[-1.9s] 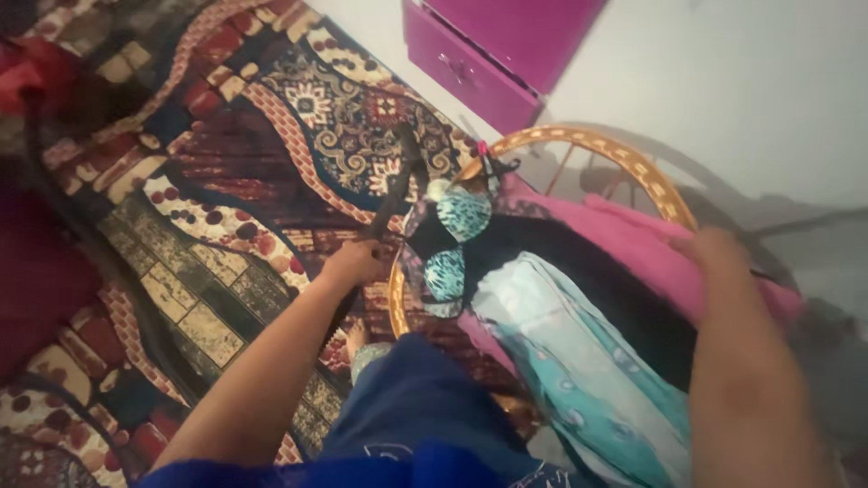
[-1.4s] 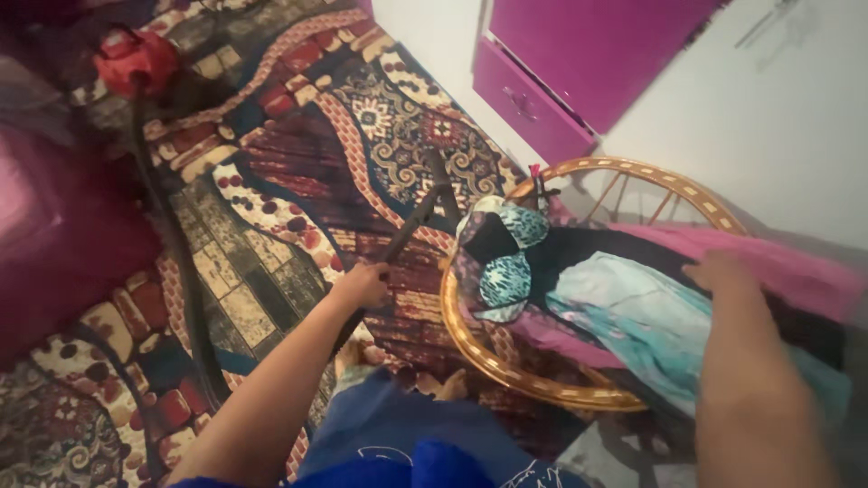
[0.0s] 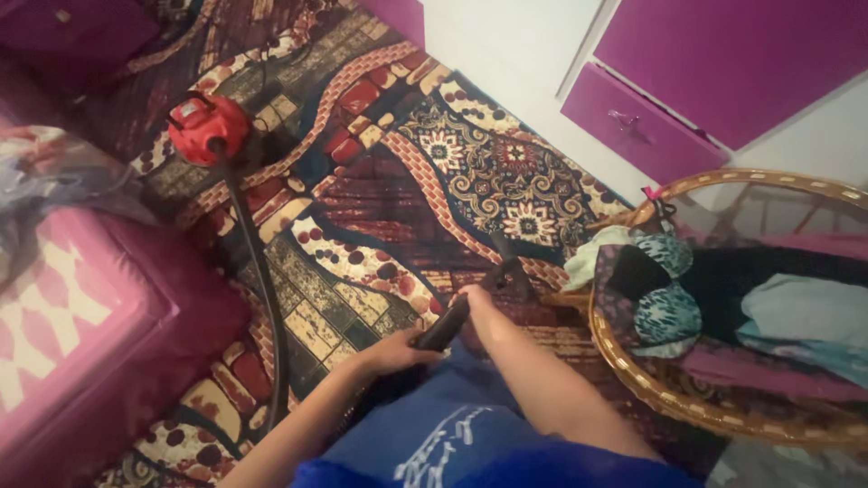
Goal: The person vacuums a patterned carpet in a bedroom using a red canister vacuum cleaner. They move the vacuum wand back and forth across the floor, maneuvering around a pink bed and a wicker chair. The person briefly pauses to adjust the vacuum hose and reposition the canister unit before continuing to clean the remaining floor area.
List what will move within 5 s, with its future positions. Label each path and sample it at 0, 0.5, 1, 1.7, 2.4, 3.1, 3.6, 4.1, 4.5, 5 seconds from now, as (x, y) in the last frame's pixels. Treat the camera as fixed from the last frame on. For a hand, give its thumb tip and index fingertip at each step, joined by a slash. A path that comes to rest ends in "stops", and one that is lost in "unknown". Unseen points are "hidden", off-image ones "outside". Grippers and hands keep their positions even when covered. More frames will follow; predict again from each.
black vacuum hose with wand: (445, 325) (450, 298) (432, 310) (438, 308) (436, 308) (445, 315) (451, 304) (423, 254) (414, 254) (416, 288)
left hand: (437, 360)/(429, 346) (419, 318)/(425, 280) (402, 323)/(410, 290) (402, 320)/(410, 294) (404, 318)/(409, 297) (419, 323)/(419, 305) (432, 322)/(418, 302) (429, 263)/(417, 284) (421, 253)/(420, 275) (399, 307)/(391, 317)
right hand: (460, 248)/(453, 253) (485, 253)/(478, 257) (481, 286)/(473, 288) (475, 284)/(464, 289) (465, 281)/(459, 289) (461, 289)/(457, 295) (469, 280)/(459, 288) (428, 233)/(415, 242) (415, 228)/(407, 237) (422, 241)/(417, 250)

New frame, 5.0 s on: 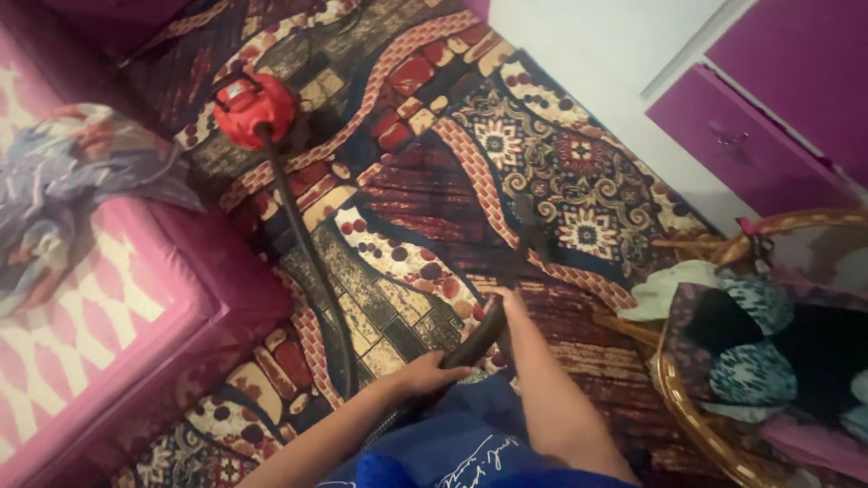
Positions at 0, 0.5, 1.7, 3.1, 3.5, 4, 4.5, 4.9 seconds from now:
black vacuum hose with wand: (481, 336) (482, 374) outside outside (420, 393) (370, 163) (330, 99) (287, 94)
left hand: (469, 372)/(457, 373) (462, 414)/(439, 402) outside outside (308, 409)/(298, 413) (246, 248)/(250, 264) (193, 98)/(191, 103) (219, 102)/(214, 87)
right hand: (488, 277)/(480, 284) (494, 325)/(490, 338) (566, 421)/(566, 434) (459, 441)/(457, 436) (331, 313)/(337, 300) (322, 124)/(329, 132) (308, 71)/(312, 77) (282, 69)/(293, 62)

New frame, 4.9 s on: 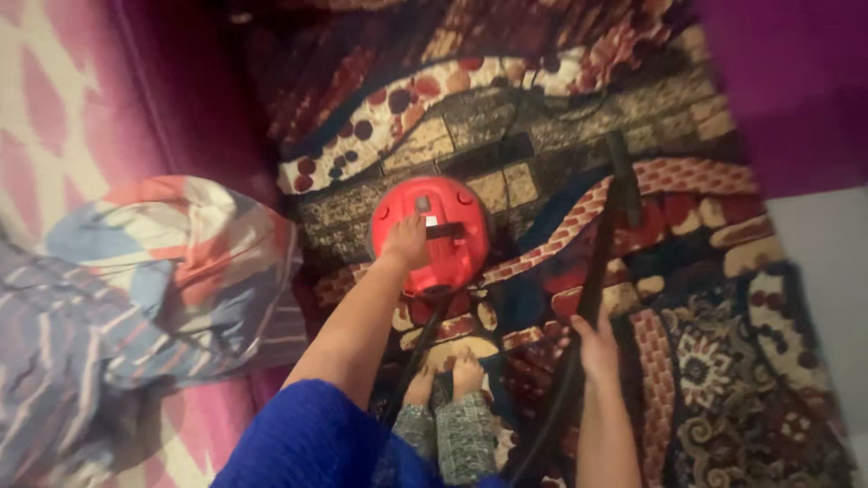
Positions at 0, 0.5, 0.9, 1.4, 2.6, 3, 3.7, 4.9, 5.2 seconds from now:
black vacuum hose with wand: (570, 373) (507, 348) (495, 350) (486, 349) (429, 364) (438, 371) (442, 303) (463, 335) (454, 297)
red vacuum canister: (430, 236) (430, 236) (430, 236) (430, 236) (438, 219) (437, 219) (430, 222) stops
left hand: (422, 248)/(420, 214) (422, 228)/(417, 201) (422, 232)/(417, 208) (433, 216)/(428, 192) (420, 274)/(441, 253) (423, 272)/(444, 249) (427, 381)/(421, 359) (422, 317)/(420, 288) (440, 272)/(442, 249)
right hand: (575, 322)/(588, 302) (509, 311)/(546, 286) (500, 314)/(535, 294) (494, 315)/(530, 299) (439, 302)/(451, 290) (439, 307)/(457, 301) (487, 283)/(494, 280) (420, 388)/(413, 375) (502, 392)/(488, 382)

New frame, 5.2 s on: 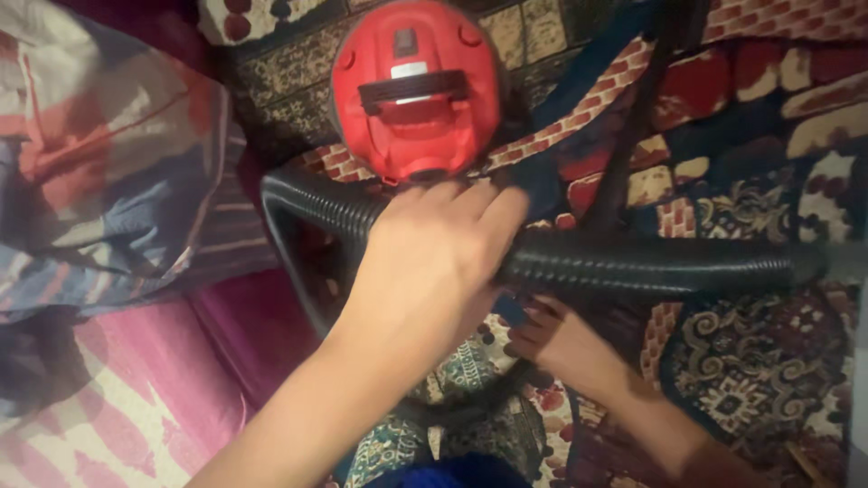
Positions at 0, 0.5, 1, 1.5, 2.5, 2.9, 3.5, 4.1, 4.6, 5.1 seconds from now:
black vacuum hose with wand: (488, 258) (552, 295) (756, 481) (555, 457) (534, 454) (533, 437) (531, 443) (549, 451) (546, 438) (538, 425)
red vacuum canister: (415, 92) (415, 92) (415, 92) (415, 92) (444, 102) (446, 81) (462, 85) (462, 101) stops
left hand: (489, 266)/(500, 227) (645, 335)/(632, 287) outside/(712, 468) (419, 290)/(405, 239) (453, 165)/(454, 72) (457, 175)/(457, 143) (488, 126)/(478, 46) (484, 136)/(442, 49) (480, 131)/(430, 67) (481, 137)/(434, 71)
right hand: (540, 364)/(521, 349) (737, 409)/(724, 386) outside (499, 368)/(503, 355) (469, 351)/(481, 341) (470, 348)/(482, 340) (468, 343)/(479, 345) (496, 352)/(504, 342) (489, 332)/(503, 336) (465, 267)/(501, 253)

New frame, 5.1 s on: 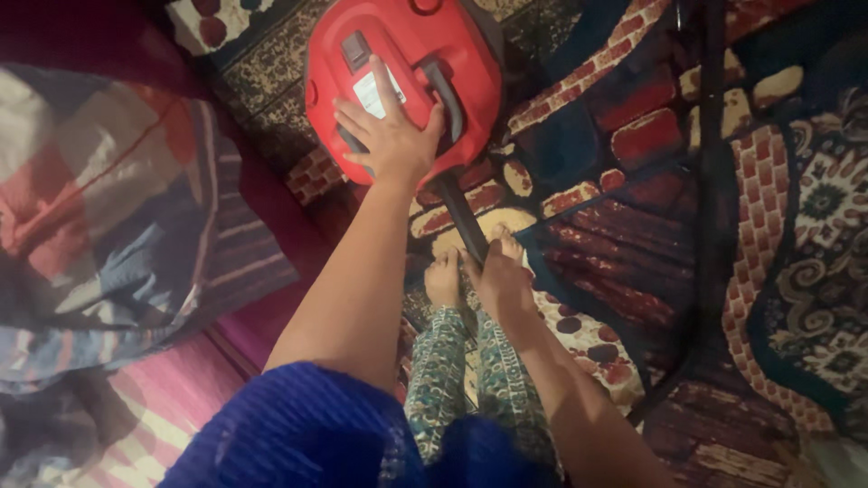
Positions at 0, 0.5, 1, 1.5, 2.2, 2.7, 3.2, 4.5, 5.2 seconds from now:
black vacuum hose with wand: (570, 400) (562, 395) (561, 390) (552, 402) (565, 468) (660, 411) (718, 474) outside outside
red vacuum canister: (403, 87) (398, 85) (396, 83) (402, 93) (423, 115) (427, 127) (371, 151) stops
left hand: (445, 113)/(373, 60) (445, 117)/(373, 64) (445, 119)/(372, 64) (437, 123)/(365, 71) (382, 142)/(324, 80) (409, 191)/(373, 161) (624, 336)/(601, 303) outside outside
right hand: (463, 251)/(499, 228) (455, 249)/(473, 266) (456, 245)/(466, 255) (479, 259)/(481, 249) (579, 412)/(591, 401) (689, 339)/(712, 338) (737, 394)/(729, 385) outside outside

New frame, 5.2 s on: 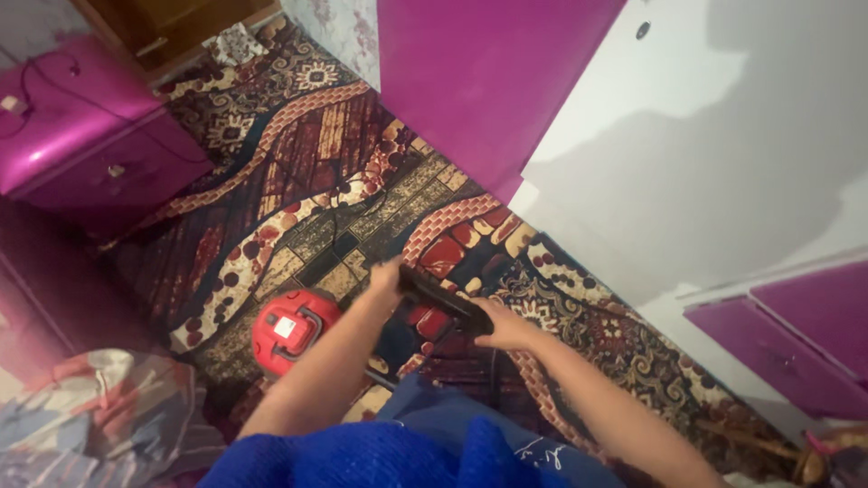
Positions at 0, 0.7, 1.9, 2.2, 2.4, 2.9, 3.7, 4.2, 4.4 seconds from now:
black vacuum hose with wand: (448, 305) (400, 281) (462, 366) (460, 428) (465, 444) (359, 447) (369, 442) outside outside
left hand: (402, 253)/(395, 259) (357, 220)/(338, 228) outside/(487, 463) outside/(467, 452) outside/(502, 472) outside/(361, 449) (404, 431)/(357, 401) outside outside
right hand: (474, 340)/(467, 294) (390, 262)/(390, 235) (399, 278)/(398, 293) (401, 321)/(397, 326) (417, 347)/(411, 351) (438, 330)/(422, 332) outside/(339, 449) (497, 470)/(462, 464) (512, 419)/(483, 435)

